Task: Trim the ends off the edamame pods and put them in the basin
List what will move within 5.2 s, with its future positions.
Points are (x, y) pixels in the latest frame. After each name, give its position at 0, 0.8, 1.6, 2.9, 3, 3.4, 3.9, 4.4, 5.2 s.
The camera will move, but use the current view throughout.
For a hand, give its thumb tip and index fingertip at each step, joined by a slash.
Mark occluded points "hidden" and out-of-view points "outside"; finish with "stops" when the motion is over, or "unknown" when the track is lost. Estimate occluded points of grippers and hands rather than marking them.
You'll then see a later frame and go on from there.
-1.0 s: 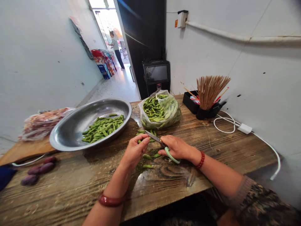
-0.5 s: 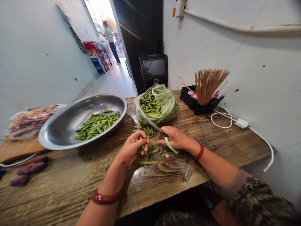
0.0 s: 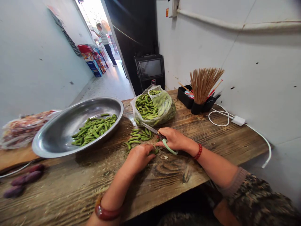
scissors with mint-green handle: (161, 136) (159, 139) (158, 145) (158, 139) (158, 140) (158, 141) (158, 141) (160, 137) (161, 137)
handful of edamame pods: (136, 148) (134, 144) (137, 143) (131, 145) (133, 145) (136, 145) (137, 146) (129, 144) hidden
left hand: (153, 155)/(155, 155) (144, 137)/(144, 138) (147, 141)/(148, 141) (139, 136)/(136, 136) (140, 137)/(137, 136) (145, 138)/(142, 139) (146, 139)/(143, 140) (134, 134)/(133, 137) (142, 157)/(144, 156)
right hand: (157, 145)/(160, 140) (156, 155)/(158, 143) (155, 157)/(158, 147) (156, 154)/(158, 141) (155, 155)/(157, 142) (154, 156)/(156, 142) (154, 152)/(157, 144) (156, 148)/(160, 142) (157, 146)/(161, 141)

